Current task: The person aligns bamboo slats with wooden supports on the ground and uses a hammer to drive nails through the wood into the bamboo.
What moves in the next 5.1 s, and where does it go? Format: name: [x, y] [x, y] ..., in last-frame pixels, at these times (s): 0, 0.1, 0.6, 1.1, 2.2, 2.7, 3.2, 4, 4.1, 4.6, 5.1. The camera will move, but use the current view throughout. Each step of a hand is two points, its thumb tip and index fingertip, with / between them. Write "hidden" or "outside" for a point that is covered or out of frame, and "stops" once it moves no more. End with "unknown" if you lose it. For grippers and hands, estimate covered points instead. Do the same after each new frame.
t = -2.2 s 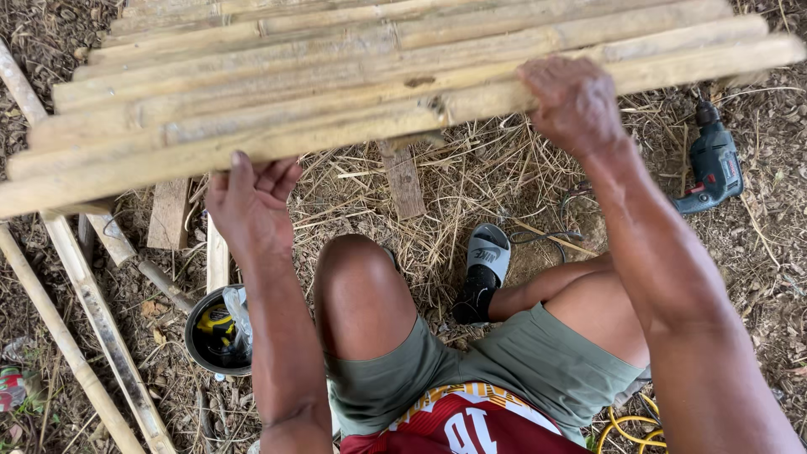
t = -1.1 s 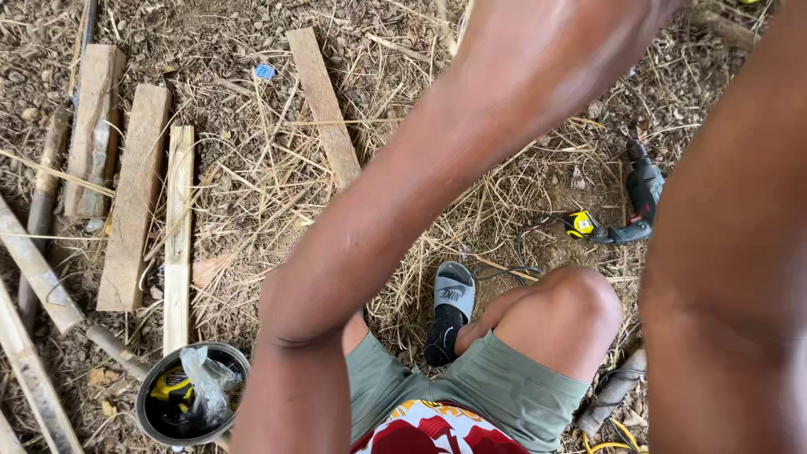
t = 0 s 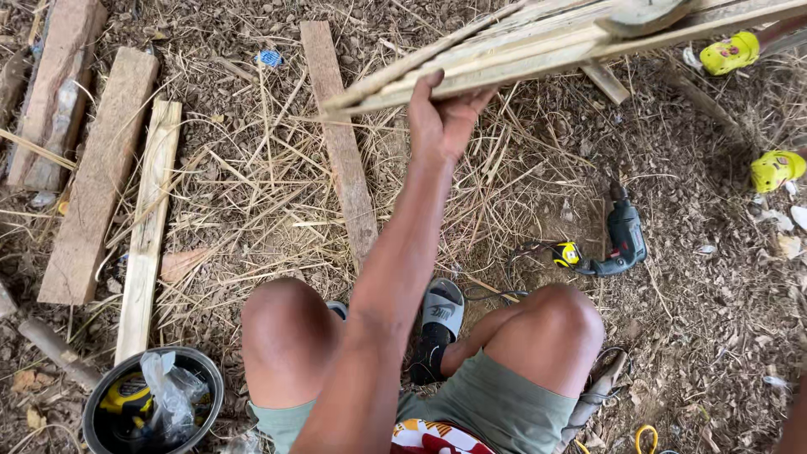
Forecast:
bamboo slat panel: [567, 35] [580, 38] [595, 82] hidden [316, 184] [320, 143] [304, 167] [301, 176] [307, 181] [306, 199] [306, 199]
thin bamboo sliver: hidden hidden hidden hidden [308, 181] [308, 181] [308, 181] [308, 181] [308, 181] [308, 181] [322, 207]
left hand: [441, 73]/[453, 61] [449, 48]/[460, 46] [463, 53]/[469, 50] outside [255, 275]/[259, 273] [244, 265]/[243, 260] [264, 326]/[266, 320] [277, 298]/[281, 298] [275, 297]/[284, 297] [295, 284]/[284, 273] [326, 282]/[309, 256]

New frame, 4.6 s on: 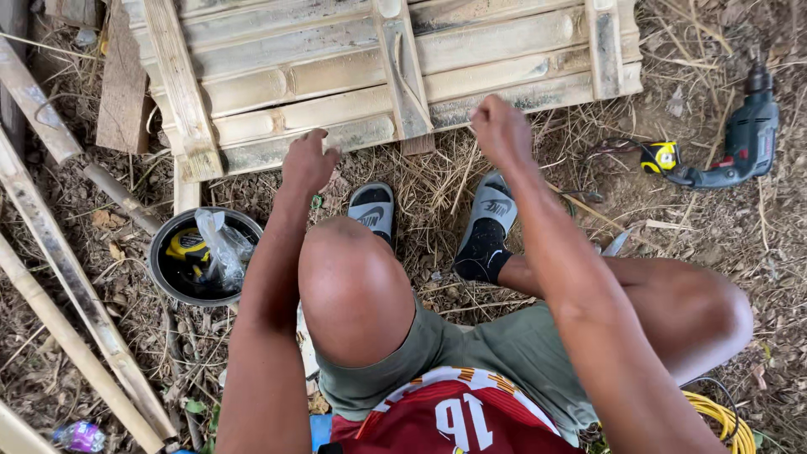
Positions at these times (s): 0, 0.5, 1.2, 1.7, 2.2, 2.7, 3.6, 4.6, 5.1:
bamboo slat panel: [385, 44] [385, 44] [385, 44] [385, 44] [385, 44] [385, 44] [385, 44] [380, 39] [354, 30]
claw hammer with wooden handle: [575, 246] [575, 246] [575, 246] [575, 246] [575, 246] [575, 246] [496, 119] [500, 148] [516, 171]
thin bamboo sliver: [406, 81] [409, 75] [437, 97] [436, 109] [380, 208] stops
left hand: [336, 151]/[323, 133] [367, 154]/[352, 119] [362, 161]/[349, 118] [359, 166]/[348, 120] [359, 158]/[348, 110] [344, 159]/[352, 125] [355, 123]/[369, 93] [346, 120]/[360, 102] [329, 99]/[337, 99]
right hand: [476, 113]/[480, 119] [423, 118]/[436, 115] [444, 106]/[451, 114] [434, 112]/[433, 121] [662, 149]/[675, 150] [633, 189]/[637, 191] [478, 123]/[493, 118] [489, 131]/[492, 139] [509, 170]/[516, 169]

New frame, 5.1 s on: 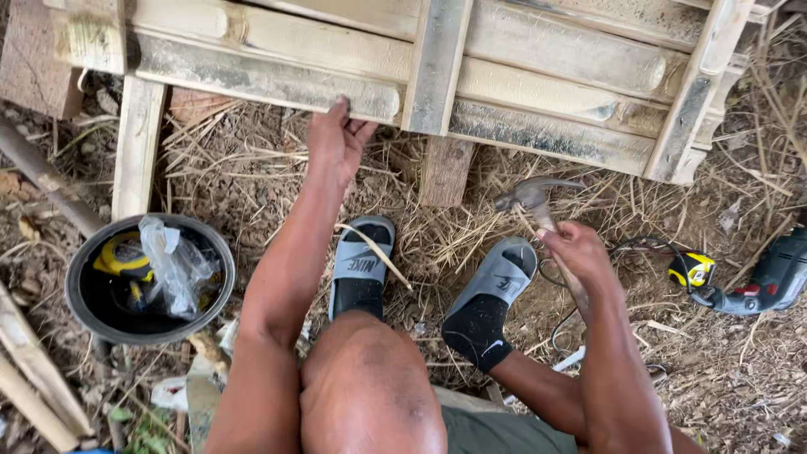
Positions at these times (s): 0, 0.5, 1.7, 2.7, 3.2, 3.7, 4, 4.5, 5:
bamboo slat panel: [422, 50] [428, 60] [439, 60] stops
claw hammer with wooden handle: [552, 237] [568, 238] [582, 231] [491, 170] [490, 172] [492, 158] [492, 165] [495, 156] [497, 170]
left hand: [344, 96]/[356, 97] [362, 129]/[362, 129] [445, 145]/[410, 58] [449, 156]/[405, 71] [455, 146]/[408, 56] [450, 151]/[411, 67] [448, 153]/[410, 70] [447, 155]/[412, 76] [447, 151]/[416, 71]
right hand: [546, 236]/[552, 232] [435, 199]/[450, 199] [576, 267]/[599, 256] [485, 191]/[507, 173] [489, 191]/[509, 175] [489, 193]/[507, 178] [497, 197]/[505, 181] [490, 173]/[507, 158] [499, 189]/[516, 175]

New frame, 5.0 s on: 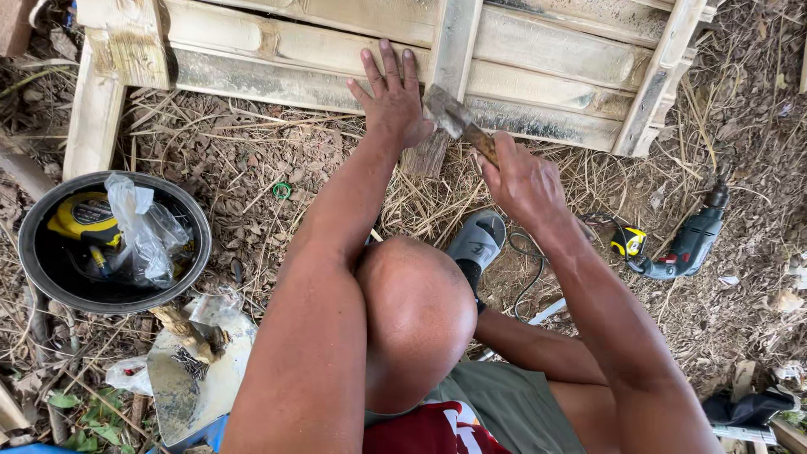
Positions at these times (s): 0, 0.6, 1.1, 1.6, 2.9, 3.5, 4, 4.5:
claw hammer with wooden handle: [482, 143] [482, 135] [479, 146] [495, 141] [471, 142] [469, 165] [482, 164] [472, 160]
left hand: [430, 127]/[405, 48] [427, 123]/[406, 51] [436, 112]/[405, 44] [436, 123]/[409, 44] [374, 94]/[403, 55] [392, 78]/[373, 32] [398, 84]/[383, 29] [398, 81]/[383, 20]
right hand: [485, 158]/[499, 147] [490, 156]/[502, 145] [489, 163]/[501, 157] [492, 158]/[508, 146] [467, 169]/[487, 160] [452, 183]/[464, 170] [468, 169]/[482, 145] [458, 171]/[466, 163]

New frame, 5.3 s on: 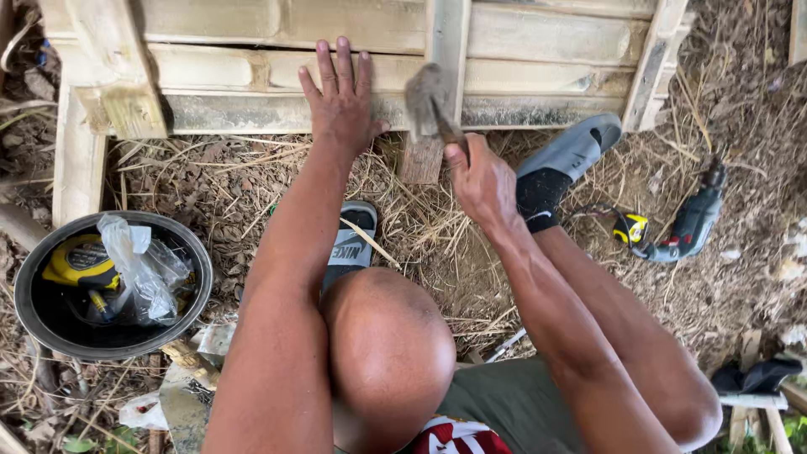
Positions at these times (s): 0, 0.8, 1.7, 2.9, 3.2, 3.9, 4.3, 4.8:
claw hammer with wooden handle: [448, 130] [481, 150] [486, 150] [482, 90] [535, 91] [476, 134] [513, 137] [551, 71]
left hand: [390, 130]/[368, 54] [387, 132]/[365, 56] [382, 137]/[361, 61] [389, 145]/[368, 72] [385, 140]/[367, 66] [386, 133]/[362, 65] [380, 145]/[361, 75] [378, 145]/[360, 73]
right hand: [453, 149]/[461, 151] [484, 132]/[468, 152] [461, 148]/[466, 160] [476, 93]/[474, 111] [538, 101]/[514, 97] [460, 105]/[448, 134] [487, 129]/[487, 136] [519, 62]/[518, 74]

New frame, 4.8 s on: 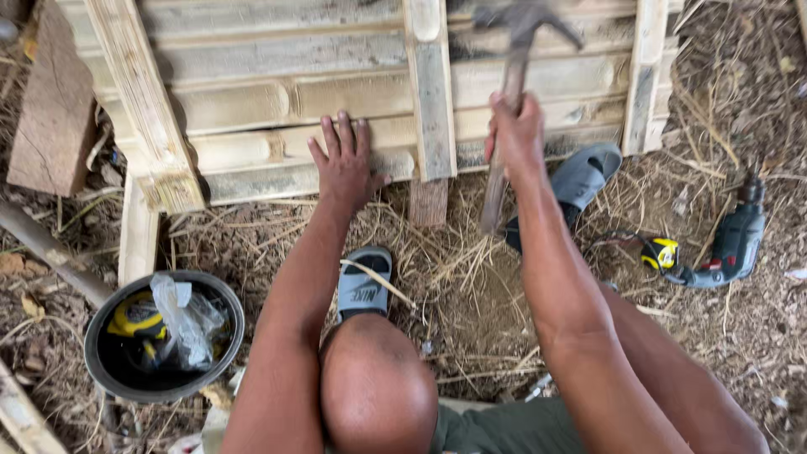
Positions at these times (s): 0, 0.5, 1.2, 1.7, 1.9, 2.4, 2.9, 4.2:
bamboo slat panel: [397, 66] [397, 66] [397, 66] [397, 66] [397, 66] [422, 99] [488, 70] [463, 63]
claw hammer with wooden handle: [509, 103] [545, 98] [521, 191] [520, 307] [492, 310] [473, 298] [473, 298] [503, 305]
left hand: [386, 186]/[362, 125] [388, 181]/[363, 124] [403, 189]/[371, 122] [385, 195]/[379, 200] [359, 191]/[367, 191] [354, 208]/[363, 202] [374, 191]/[372, 206] [373, 220]/[385, 226]
right hand: [497, 95]/[500, 105] [519, 84]/[524, 90] [495, 183]/[501, 194] [488, 273]/[493, 276] [466, 284]/[471, 289] [606, 182]/[568, 173] [655, 170]/[656, 168] [469, 277]/[478, 269]

